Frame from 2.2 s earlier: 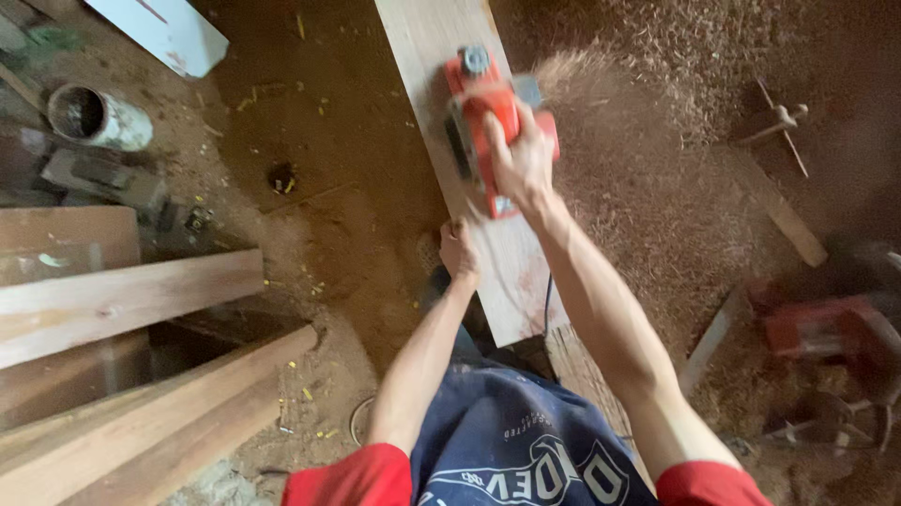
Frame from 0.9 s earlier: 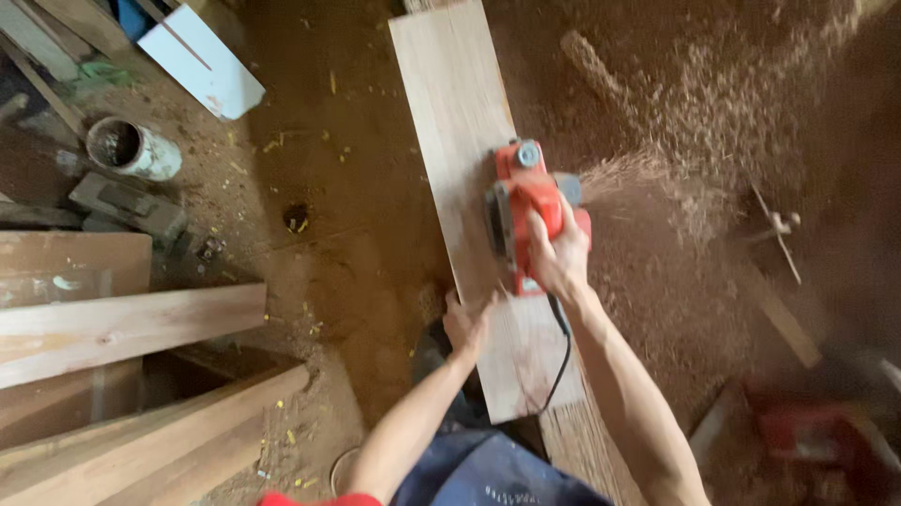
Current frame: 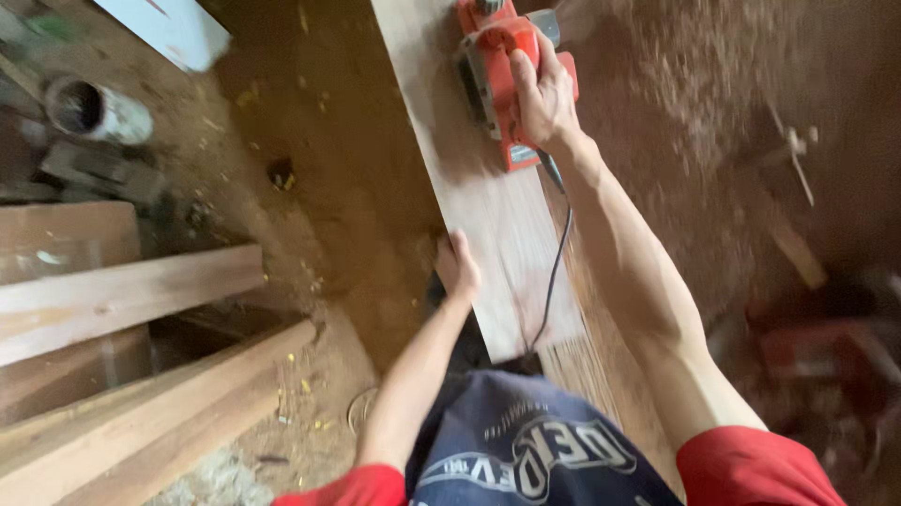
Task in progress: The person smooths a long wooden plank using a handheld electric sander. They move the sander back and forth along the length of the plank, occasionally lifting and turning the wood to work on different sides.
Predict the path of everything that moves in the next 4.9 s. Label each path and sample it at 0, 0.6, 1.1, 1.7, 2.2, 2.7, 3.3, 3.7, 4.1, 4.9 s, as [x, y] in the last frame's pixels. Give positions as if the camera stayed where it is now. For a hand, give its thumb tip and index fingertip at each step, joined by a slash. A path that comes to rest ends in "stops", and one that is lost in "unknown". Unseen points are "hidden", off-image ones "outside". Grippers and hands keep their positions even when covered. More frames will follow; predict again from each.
red electric planer: [510, 77] [590, 357] [516, 156] [552, 368] [496, 189] [536, 379] [476, 221] [517, 353] [475, 201] [527, 227]
long pale wooden plank: [472, 141] [475, 157] [471, 174] [490, 161] [478, 161] [500, 165] [509, 160] [513, 171] [497, 152] [465, 120]
left hand: [458, 232]/[455, 234] [454, 218]/[451, 224] [453, 231]/[453, 233] [447, 286]/[461, 288] [439, 287]/[482, 290] [435, 293]/[486, 297] [438, 291]/[490, 293] [436, 293]/[489, 299] [438, 287]/[482, 289] [476, 295]/[479, 288]
right hand: [520, 58]/[524, 31] [607, 405]/[615, 363] [529, 152]/[539, 121] [564, 402]/[569, 356] [504, 182]/[513, 154] [553, 416]/[554, 375] [481, 220]/[479, 193] [528, 396]/[537, 353] [474, 207]/[496, 172] [528, 240]/[548, 204]

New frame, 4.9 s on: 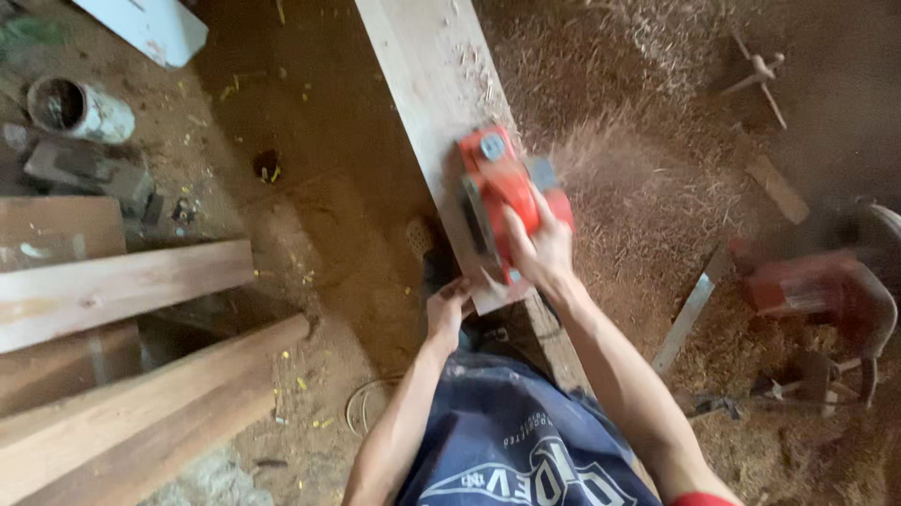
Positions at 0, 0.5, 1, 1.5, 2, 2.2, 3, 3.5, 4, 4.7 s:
red electric planer: [507, 201] [485, 136] [594, 365] [617, 372] [628, 364] [630, 359] [596, 354] [621, 372] [622, 374] [527, 266]
long pale wooden plank: [443, 112] [435, 94] [425, 123] [423, 160] [431, 152] [437, 144] [448, 185] [465, 153] [501, 170] [528, 151]
left hand: [465, 283]/[469, 278] [463, 280]/[469, 279] [464, 285]/[470, 280] [304, 329]/[370, 280] [253, 339]/[323, 254] [255, 333]/[331, 249] [436, 277]/[496, 263] [496, 287]/[512, 292] [511, 287]/[511, 285] [490, 291]/[536, 298]
right hand: [508, 213]/[525, 177] [490, 130]/[484, 119] [612, 373]/[593, 368] [613, 366]/[608, 364] [619, 361]/[617, 355] [621, 357]/[619, 353] [601, 343]/[586, 332] [654, 366]/[628, 347] [627, 403]/[622, 398] [545, 284]/[547, 290]

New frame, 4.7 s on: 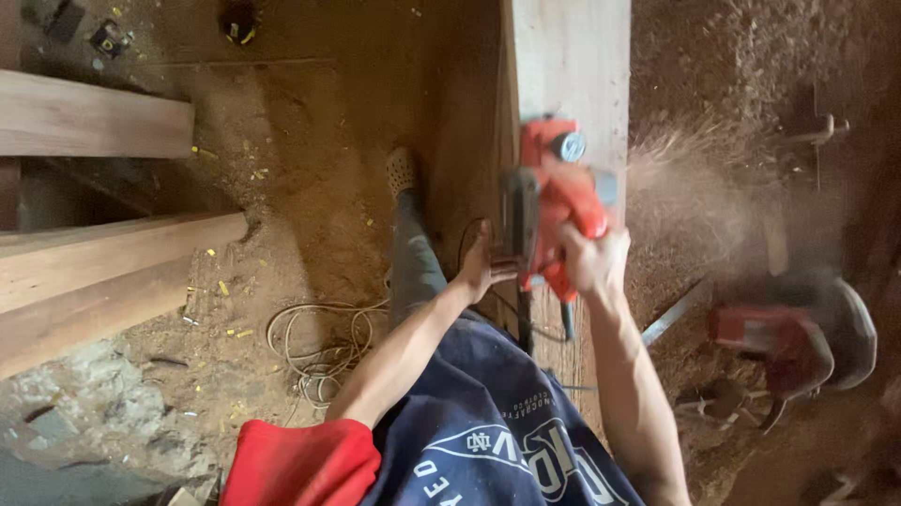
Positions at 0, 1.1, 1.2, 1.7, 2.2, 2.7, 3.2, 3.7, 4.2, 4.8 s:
red electric planer: [555, 204] [555, 299] [551, 286] [558, 7] [583, 268] [581, 204] outside [560, 154] [554, 242] outside
long pale wooden plank: [567, 84] [569, 107] [569, 98] [559, 97] [551, 94] [536, 47] [536, 84] [569, 88] [571, 86] [556, 78]
left hand: [480, 225]/[520, 246] [472, 223]/[520, 246] [471, 224]/[518, 243] [490, 230]/[511, 253] [510, 160]/[499, 156] [497, 164]/[495, 170] [506, 189]/[502, 193] [470, 188]/[507, 213] [473, 191]/[524, 214] [527, 226]/[503, 228]
right hand: [569, 227]/[568, 235] [565, 341]/[574, 320] [559, 331]/[570, 313] [572, 7]/outside [591, 304]/[620, 270] [579, 238]/[609, 199] outside [589, 178]/[573, 150] [575, 276]/[575, 249] outside

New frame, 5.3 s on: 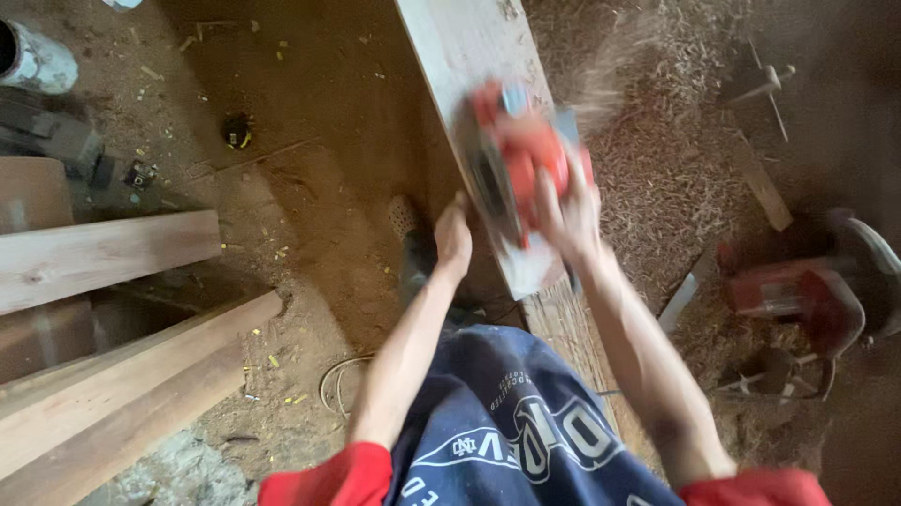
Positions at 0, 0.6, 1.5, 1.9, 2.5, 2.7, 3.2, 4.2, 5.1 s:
red electric planer: [524, 162] [549, 263] outside [602, 270] [556, 139] [515, 37] [541, 201] [604, 318] [622, 326]
long pale wooden plank: [479, 91] [460, 86] [463, 98] [460, 95] [454, 63] [448, 66] [447, 27] [484, 95] [610, 96]
left hand: [459, 196]/[467, 195] [448, 184]/[448, 181] [475, 178]/[446, 180] [483, 169]/[444, 177] [473, 171]/[446, 168] [461, 170]/[445, 173] [437, 178]/[459, 178] [457, 264]/[490, 252] [413, 260]/[496, 137]
right hand: [543, 179]/[557, 145] [559, 292]/[576, 257] outside [614, 304]/[628, 266] [558, 163]/[579, 126] [515, 30]/outside [562, 213]/[540, 197] [615, 307]/[602, 309] [627, 308]/[616, 307]

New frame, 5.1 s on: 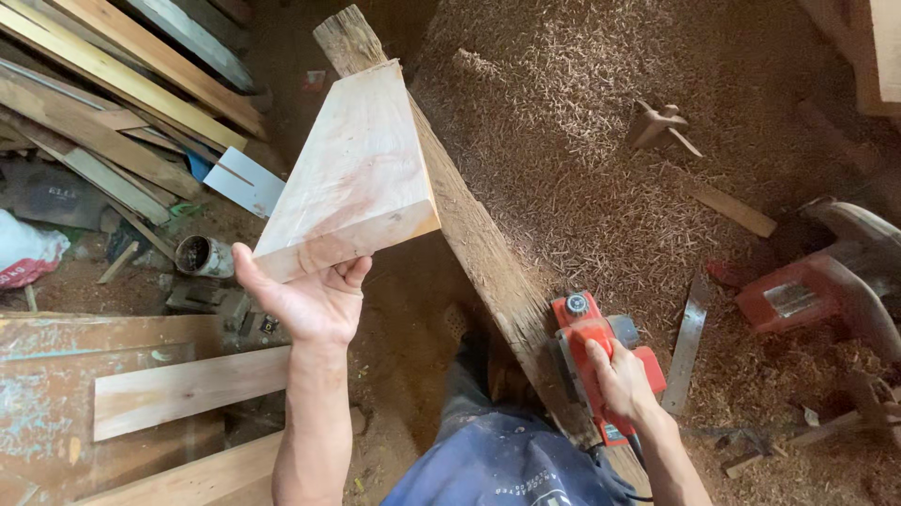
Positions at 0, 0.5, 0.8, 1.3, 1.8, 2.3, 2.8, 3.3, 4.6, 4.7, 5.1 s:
red electric planer: [600, 365] [593, 377] [577, 366] [575, 363] [607, 357] [530, 339] [453, 211] [366, 114] [508, 313] [491, 292] [426, 192]
long pale wooden plank: [359, 162] [338, 183] [335, 171] [386, 181] [472, 189] [504, 200] [506, 183] [490, 196] [463, 170] [457, 165] [456, 163]
left hand: [231, 248]/[307, 196] [286, 248]/[348, 207] [324, 218]/[383, 183] [400, 248]/[435, 240] [494, 291]/[491, 293] [475, 307]/[522, 312] [515, 309]/[534, 322] [533, 308]/[520, 336] [456, 296]/[496, 300] [459, 295]/[498, 296] [475, 274]/[483, 263]
right hand: [590, 343]/[597, 350] [592, 353]/[594, 361] [584, 340]/[577, 346] [583, 337]/[568, 335] [610, 380]/[611, 368] [533, 360]/[541, 365] [462, 213]/[467, 221] [350, 91]/[367, 102] [521, 338]/[525, 318] [505, 312]/[508, 296] [430, 190]/[436, 179]

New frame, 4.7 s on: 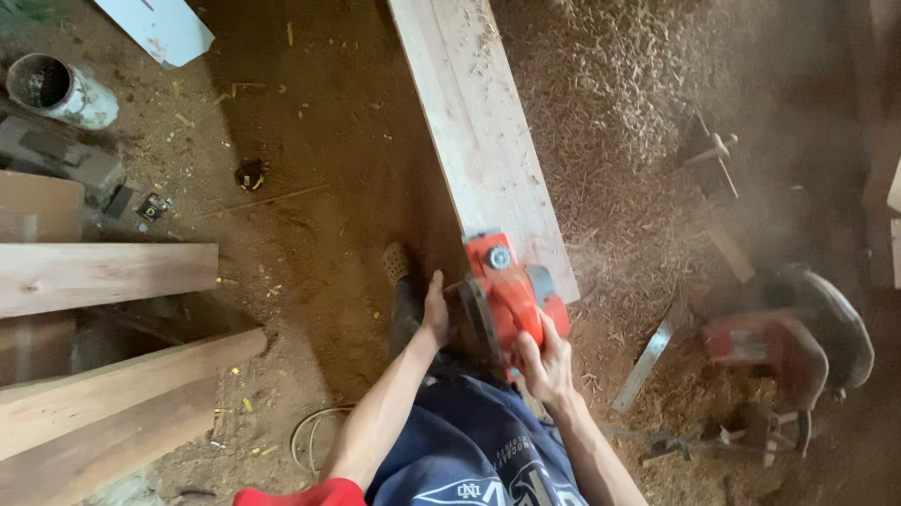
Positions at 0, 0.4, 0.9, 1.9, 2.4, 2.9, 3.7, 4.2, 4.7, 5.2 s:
red electric planer: [507, 302] [460, 163] [403, 21] [506, 147] [540, 341] [474, 148] outside [516, 121] [559, 298] [525, 138]
long pale wooden plank: [472, 119] [474, 118] [476, 158] [469, 139] [453, 125] [448, 129] [437, 150] [426, 97] [428, 99] [430, 90]
left hand: [437, 274]/[478, 282] [468, 259]/[474, 246] [484, 227]/[469, 236] [461, 224]/[465, 222] [436, 211]/[437, 211] [442, 205]/[435, 199] [462, 221]/[430, 213] [452, 190]/[428, 189] [455, 185]/[425, 182] [449, 177]/[420, 171]
right hand: [524, 332]/[523, 309] [470, 164]/[475, 149] [402, 4]/outside [514, 149]/[526, 123] [553, 374]/[562, 346] [484, 156]/[496, 133] outside [523, 143]/[545, 105] [572, 342]/[592, 309] [527, 160]/[544, 126]

